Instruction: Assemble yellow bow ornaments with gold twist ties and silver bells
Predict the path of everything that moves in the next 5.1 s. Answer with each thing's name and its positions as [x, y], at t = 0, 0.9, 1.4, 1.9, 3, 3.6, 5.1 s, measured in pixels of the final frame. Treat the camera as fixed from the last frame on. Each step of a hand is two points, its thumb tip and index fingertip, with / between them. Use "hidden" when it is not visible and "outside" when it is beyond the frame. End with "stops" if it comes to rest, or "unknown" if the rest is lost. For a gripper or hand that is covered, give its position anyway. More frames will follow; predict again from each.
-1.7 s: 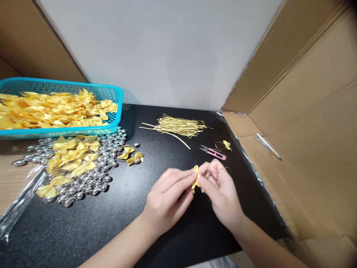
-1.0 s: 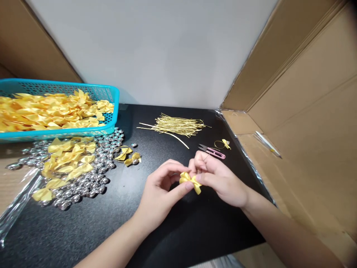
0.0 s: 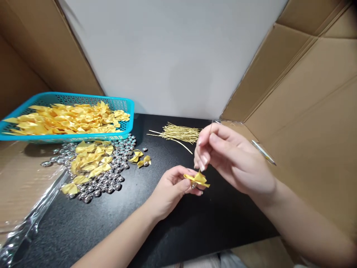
yellow ribbon bow with silver bell: [197, 180] [197, 177] [203, 187] [201, 186] [203, 186] [201, 185] [203, 191]
gold twist tie: [200, 168] [207, 167] [202, 174] [202, 173] [207, 172] [208, 171] [209, 178]
left hand: [192, 180]/[193, 178] [199, 178]/[194, 179] [206, 187]/[201, 185] [204, 191]/[200, 182] [207, 189]/[206, 187] [204, 187]/[204, 186] [207, 190]/[207, 194]
right hand: [208, 135]/[205, 146] [218, 141]/[217, 145] [205, 146]/[207, 145] [207, 143]/[209, 143] [214, 147]/[214, 146] [214, 153]/[212, 155] [218, 155]/[223, 158]

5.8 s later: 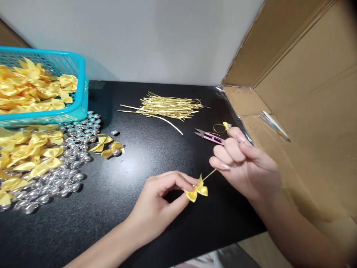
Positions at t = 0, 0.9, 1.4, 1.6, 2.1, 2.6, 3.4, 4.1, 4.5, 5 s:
yellow ribbon bow with silver bell: [196, 191] [195, 188] [192, 187] [192, 187] [189, 179] [194, 185] [174, 165] [161, 157] [171, 161] [180, 171]
gold twist tie: [210, 175] [214, 174] [209, 170] [210, 167] [203, 169] [199, 184] [193, 162] [175, 174] [180, 175] [186, 184]
left hand: [197, 193]/[197, 197] [187, 195]/[194, 204] [185, 191]/[190, 197] [184, 192]/[191, 201] [189, 181]/[182, 184] [198, 185]/[188, 190] [176, 165]/[170, 171] [162, 156]/[159, 159] [174, 159]/[169, 162] [181, 169]/[177, 175]
right hand: [235, 140]/[243, 147] [249, 163]/[247, 157] [224, 168]/[217, 174] [214, 173]/[204, 180] [222, 148]/[219, 150] [218, 154]/[219, 159] [207, 144]/[207, 146] [188, 192]/[177, 200] [190, 184]/[184, 190] [190, 181]/[198, 183]

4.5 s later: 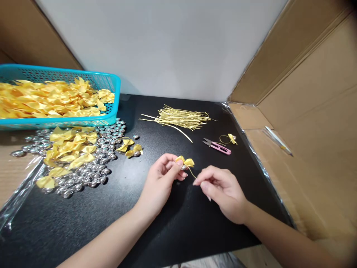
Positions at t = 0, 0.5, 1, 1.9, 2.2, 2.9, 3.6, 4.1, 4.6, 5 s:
yellow ribbon bow with silver bell: [185, 162] [192, 171] [194, 172] [186, 165] [198, 182] [195, 189] [196, 192] [189, 164] [192, 168] [197, 177]
gold twist tie: [193, 174] [197, 183] [209, 172] [200, 170] [210, 171] [205, 179] [212, 184] [209, 165] [200, 173] [197, 170]
left hand: [188, 160]/[182, 164] [194, 169]/[190, 174] [196, 170]/[190, 174] [188, 165]/[183, 167] [197, 179]/[194, 183] [199, 181]/[192, 185] [200, 197]/[201, 169] [191, 166]/[194, 166] [193, 164]/[198, 168] [200, 171]/[205, 175]
right hand: [201, 182]/[196, 187] [200, 181]/[207, 183] [223, 164]/[228, 160] [209, 159]/[210, 155] [232, 146]/[236, 144] [214, 174]/[206, 174] [202, 181]/[204, 187] [211, 176]/[208, 168] [207, 162]/[203, 164] [203, 152]/[199, 144]

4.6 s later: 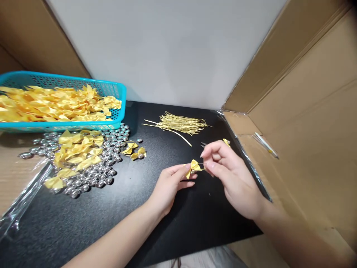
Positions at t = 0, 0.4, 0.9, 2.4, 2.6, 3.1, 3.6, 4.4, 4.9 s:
yellow ribbon bow with silver bell: [193, 168] [198, 175] [199, 177] [194, 174] [195, 177] [195, 178] [194, 177] [194, 172] [195, 171]
gold twist tie: [202, 168] [201, 165] [203, 165] [208, 179] [206, 183] [206, 183] hidden hidden [207, 181]
left hand: [194, 164]/[198, 168] [200, 170]/[204, 173] [208, 184]/[208, 175] [194, 179]/[201, 175] [195, 181]/[201, 178] [196, 183]/[195, 184] [196, 183]/[194, 184] [197, 170]/[196, 173] [199, 170]/[196, 175]
right hand: [207, 160]/[205, 161] [205, 151]/[202, 144] [209, 145]/[209, 143] [210, 168]/[205, 168] [207, 169]/[201, 163] [211, 183]/[220, 186] [199, 175]/[202, 176] [198, 172]/[198, 177] [209, 175]/[209, 170]

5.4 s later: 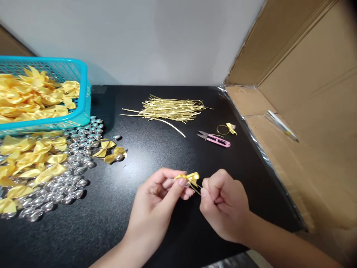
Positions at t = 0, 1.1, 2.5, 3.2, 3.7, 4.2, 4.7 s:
yellow ribbon bow with silver bell: [188, 179] [190, 180] [188, 179] [184, 180] [187, 179] [188, 180] [192, 187]
left hand: [192, 179]/[188, 180] [194, 181]/[188, 179] [185, 187]/[195, 185] [186, 183]/[192, 175] [193, 183]/[195, 175] [193, 185]/[196, 178] [196, 192]/[200, 183]
right hand: [204, 191]/[215, 201] [202, 191]/[217, 203] [198, 198]/[211, 217] [202, 193]/[204, 201] [201, 198]/[206, 208] [202, 200]/[206, 213] [202, 206]/[214, 230]

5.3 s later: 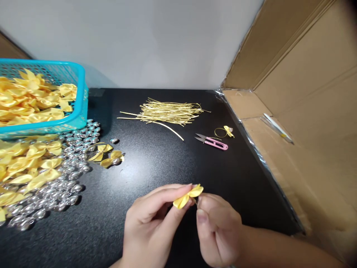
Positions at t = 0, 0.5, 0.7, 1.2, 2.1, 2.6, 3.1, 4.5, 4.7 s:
yellow ribbon bow with silver bell: [188, 197] [187, 195] [187, 195] [188, 196] [189, 200] [188, 199] [191, 202] [195, 202] [195, 203]
gold twist tie: [196, 201] [196, 201] [196, 201] [197, 204] [197, 207] [197, 208] [197, 211] hidden hidden
left hand: [188, 199]/[196, 193] [189, 197]/[191, 200] [189, 199]/[191, 203] [190, 199]/[193, 206] [186, 204]/[194, 204] [185, 206]/[190, 211] [184, 207]/[193, 215] [188, 209]/[199, 214] [185, 212]/[198, 214]
right hand: [200, 218]/[213, 242] [200, 217]/[213, 245] [200, 220]/[209, 244] [203, 217]/[213, 245] [206, 219]/[216, 242] [204, 218]/[222, 235] [206, 214]/[224, 232] [204, 210]/[223, 226] [206, 215]/[217, 227]

